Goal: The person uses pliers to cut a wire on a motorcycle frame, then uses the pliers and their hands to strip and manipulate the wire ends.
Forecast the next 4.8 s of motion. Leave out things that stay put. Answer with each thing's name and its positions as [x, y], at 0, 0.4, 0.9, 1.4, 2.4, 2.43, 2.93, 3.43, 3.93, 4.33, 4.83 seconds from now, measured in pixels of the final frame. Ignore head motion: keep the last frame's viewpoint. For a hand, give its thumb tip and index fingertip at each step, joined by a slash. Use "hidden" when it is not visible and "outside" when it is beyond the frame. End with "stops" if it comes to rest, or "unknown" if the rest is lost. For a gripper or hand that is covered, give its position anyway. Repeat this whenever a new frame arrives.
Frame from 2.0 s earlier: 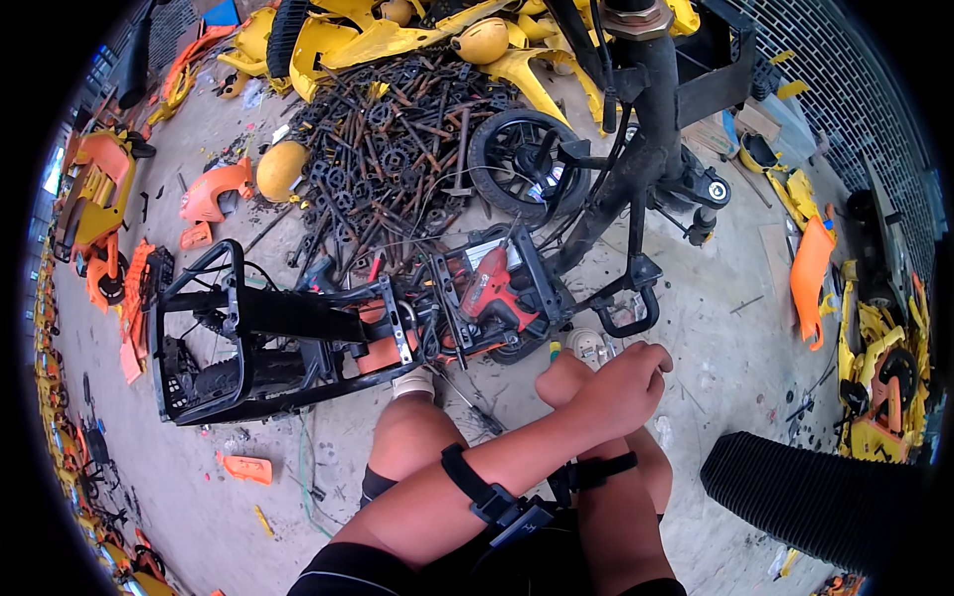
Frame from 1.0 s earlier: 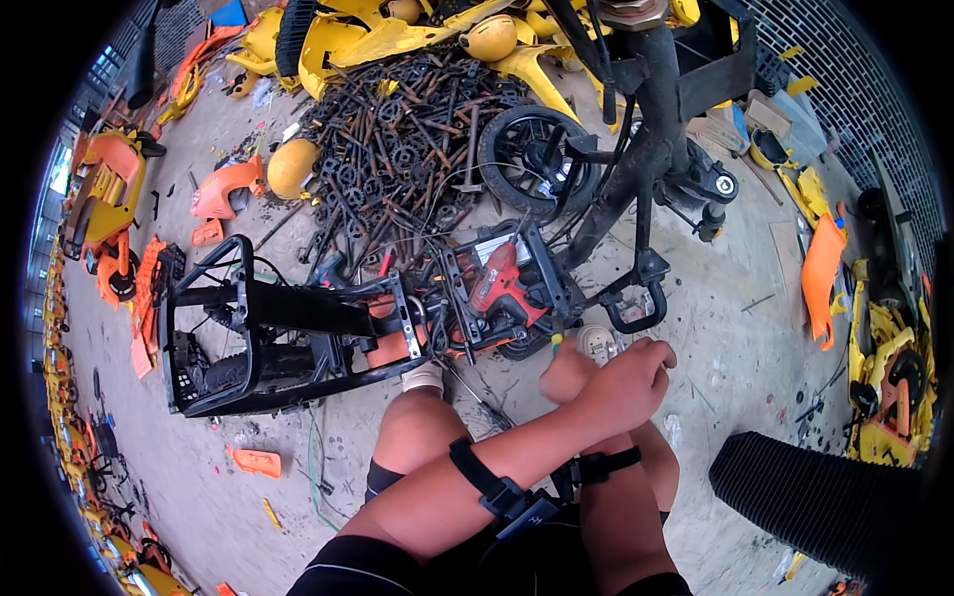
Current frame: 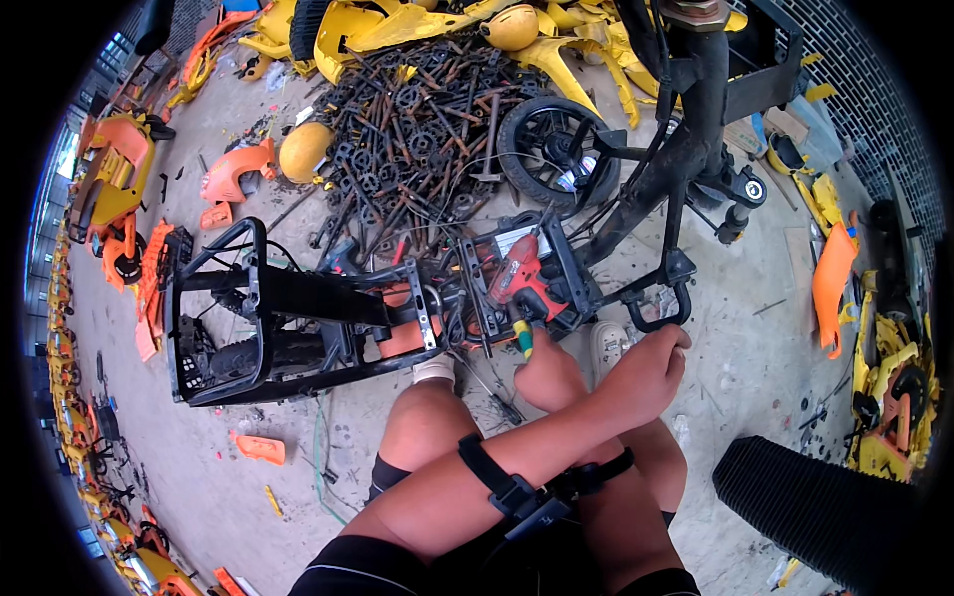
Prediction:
green and yellow pliers: [522, 334] [526, 328] [514, 319] [547, 320] [629, 321] [625, 322] [619, 318] [634, 301] [637, 301] [631, 302] [627, 304]
left hand: [678, 353]/[682, 343] [688, 322]/[694, 341] [691, 338]/[693, 365] [585, 314]/[610, 337] [579, 382]/[579, 373] [576, 384]/[579, 375] [553, 393]/[570, 377] [546, 384]/[564, 368] [550, 386]/[566, 370] [550, 392]/[562, 370] [561, 389]/[561, 356]
right hand: [529, 365]/[537, 340] [531, 360]/[540, 340] [513, 343]/[528, 329] [563, 332]/[572, 313] [627, 332]/[623, 299] [626, 332]/[622, 298] [612, 331]/[615, 306] [627, 329]/[635, 305] [632, 332]/[639, 306] [628, 332]/[634, 304] [626, 334]/[631, 304]

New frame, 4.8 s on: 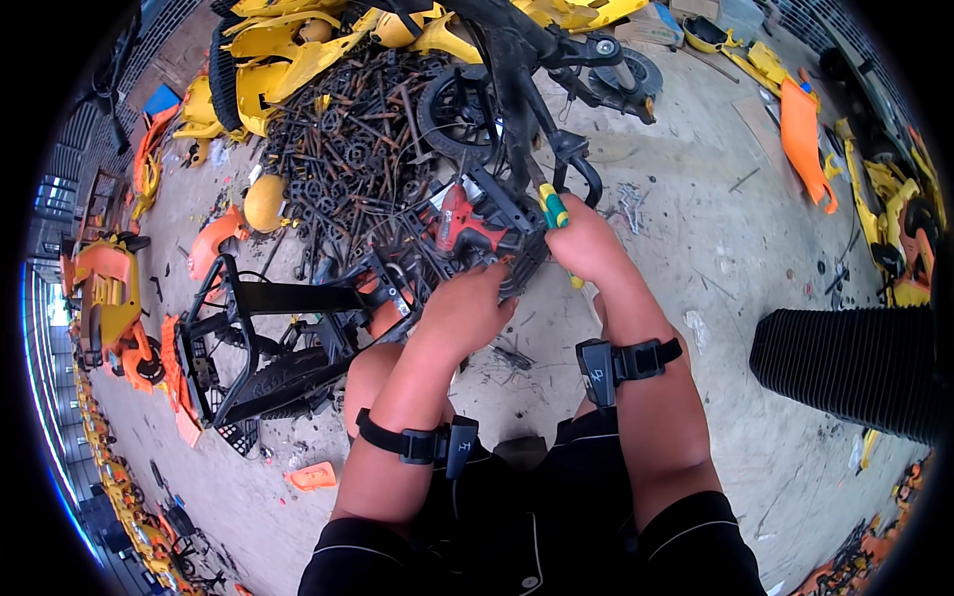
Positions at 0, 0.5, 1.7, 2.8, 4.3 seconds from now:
green and yellow pliers: [552, 206] [551, 206] [517, 205] [575, 202] [606, 182]
left hand: [511, 301]/[503, 273] [514, 300]/[503, 277] [513, 244]/[489, 215] [561, 234]/[544, 221] [550, 432]/[571, 430]
right hand: [559, 232]/[558, 205] [558, 234]/[559, 209] [529, 240]/[510, 200] [593, 229]/[573, 189] [618, 220]/[601, 163]

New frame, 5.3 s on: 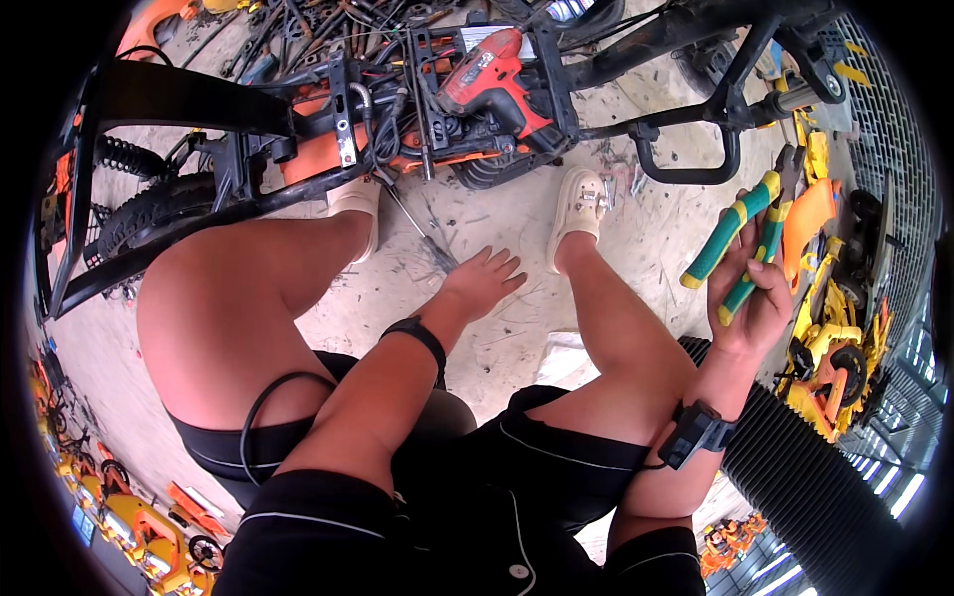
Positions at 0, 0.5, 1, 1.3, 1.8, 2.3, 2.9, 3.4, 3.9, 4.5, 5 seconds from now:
green and yellow pliers: [753, 223] [756, 241] [760, 260] [752, 254] [739, 211] [588, 80] [494, 23] [414, 63] [475, 38] [585, 171] [581, 147]
left hand: [493, 289]/[522, 273] [482, 311]/[485, 304] [563, 391]/[575, 390] [625, 365]/[634, 359] [577, 327]/[591, 327] [488, 155]/[503, 134] unknown
right hand: [755, 268]/[761, 194] [752, 283]/[759, 216] [757, 301]/[760, 236] [753, 290]/[757, 226] [741, 264]/[739, 185] [582, 126]/[576, 71] [488, 48]/[491, 21] [398, 79]/[423, 46] [457, 66]/[490, 31] [781, 269]/[749, 213] [617, 273]/[613, 266]

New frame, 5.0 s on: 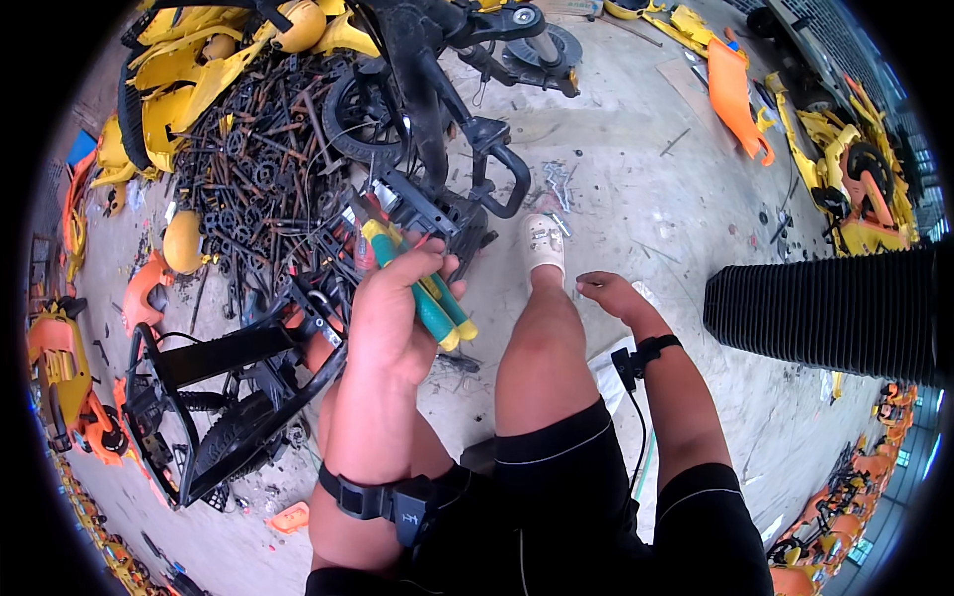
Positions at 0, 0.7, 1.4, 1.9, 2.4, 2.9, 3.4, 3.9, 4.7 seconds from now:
green and yellow pliers: [402, 268] [401, 273] [399, 277] [402, 270] [364, 254] [324, 289] [333, 292] stops
right hand: [579, 287]/[578, 282] [573, 287]/[572, 286] [573, 286]/[569, 289] [572, 252]/[566, 259] [468, 239]/[474, 245] [416, 254]/[412, 258] [376, 248]/[372, 244] [404, 253]/[379, 242] [370, 295]/[354, 251]

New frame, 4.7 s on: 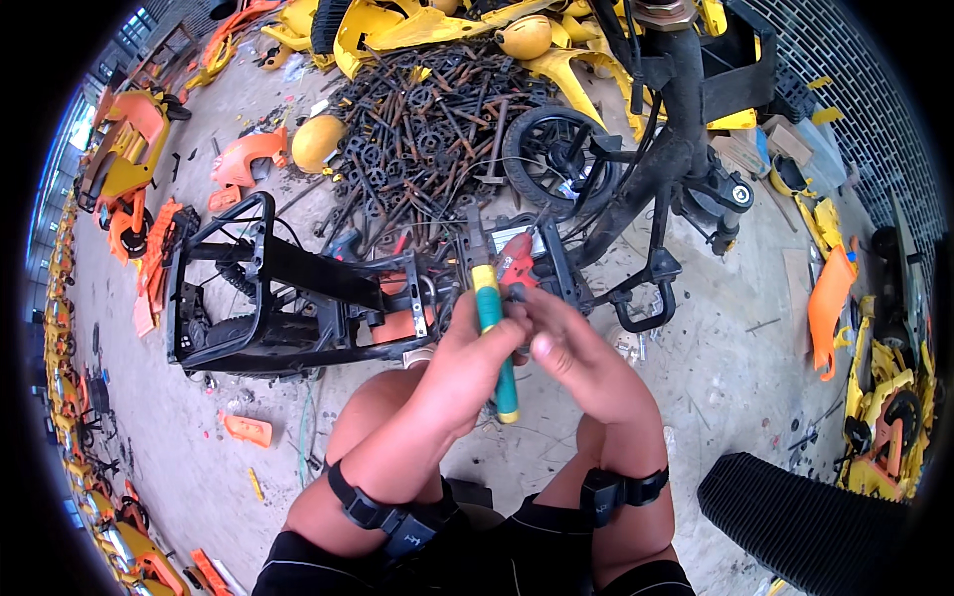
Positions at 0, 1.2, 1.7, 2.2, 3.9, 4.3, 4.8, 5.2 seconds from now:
green and yellow pliers: [489, 313] [564, 258] [545, 260] [456, 240] [421, 216] stops
left hand: [518, 316]/[514, 295] [495, 169]/[488, 162] [573, 265]/[566, 267] [447, 247]/[463, 241] [414, 230]/[408, 219] [413, 230]/[411, 218] [415, 231]/[413, 217] [421, 231]/[416, 214]
right hand: [539, 343]/[529, 292] [550, 280]/[538, 256] [524, 316]/[548, 270] [523, 318]/[531, 300] [537, 369]/[545, 343] [549, 364]/[551, 349] [546, 360]/[552, 340] [550, 358]/[557, 334]

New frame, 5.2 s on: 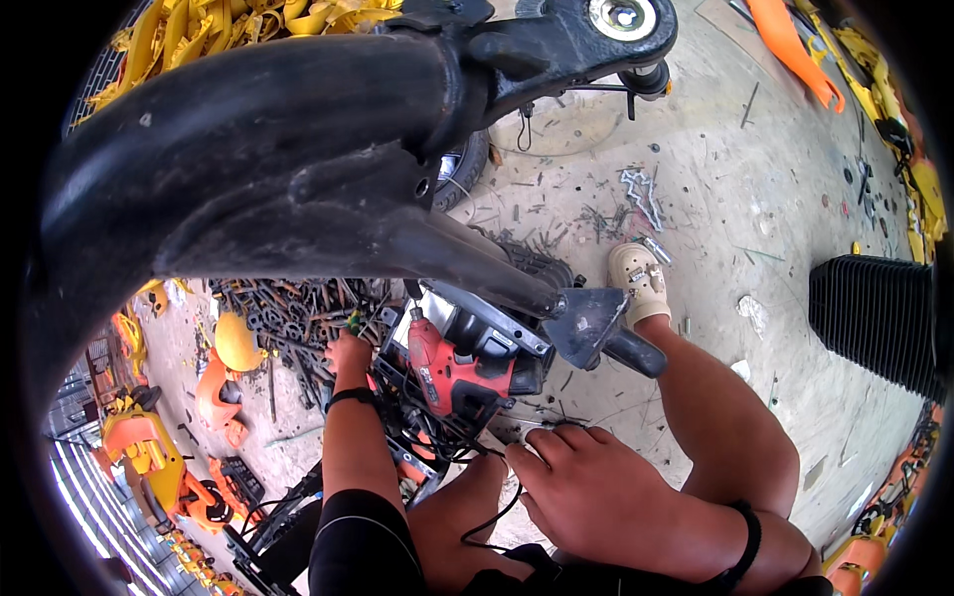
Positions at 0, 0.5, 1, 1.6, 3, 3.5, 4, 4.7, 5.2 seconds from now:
green and yellow pliers: [353, 322] [355, 329] [306, 308] [292, 456] [600, 495] [639, 495] [619, 447] [577, 449] [589, 492]
thin grey wire: hidden hidden hidden hidden [398, 528] [419, 544] [431, 558] [506, 418] [558, 417]
left hand: [363, 344]/[346, 332] [358, 346]/[347, 346] [317, 324]/[314, 329] [322, 505]/[333, 485] [521, 546]/[490, 522] [570, 580]/[568, 559] [558, 555]/[553, 524] [513, 459]/[517, 401] [580, 427]/[568, 387]
right hand: [535, 494]/[525, 455] [542, 501]/[530, 463] [518, 505]/[513, 478] [432, 553]/[440, 510] [593, 520]/[579, 498] [613, 511]/[601, 483] [595, 470]/[577, 437] [518, 432]/[508, 393] [517, 452]/[510, 407]

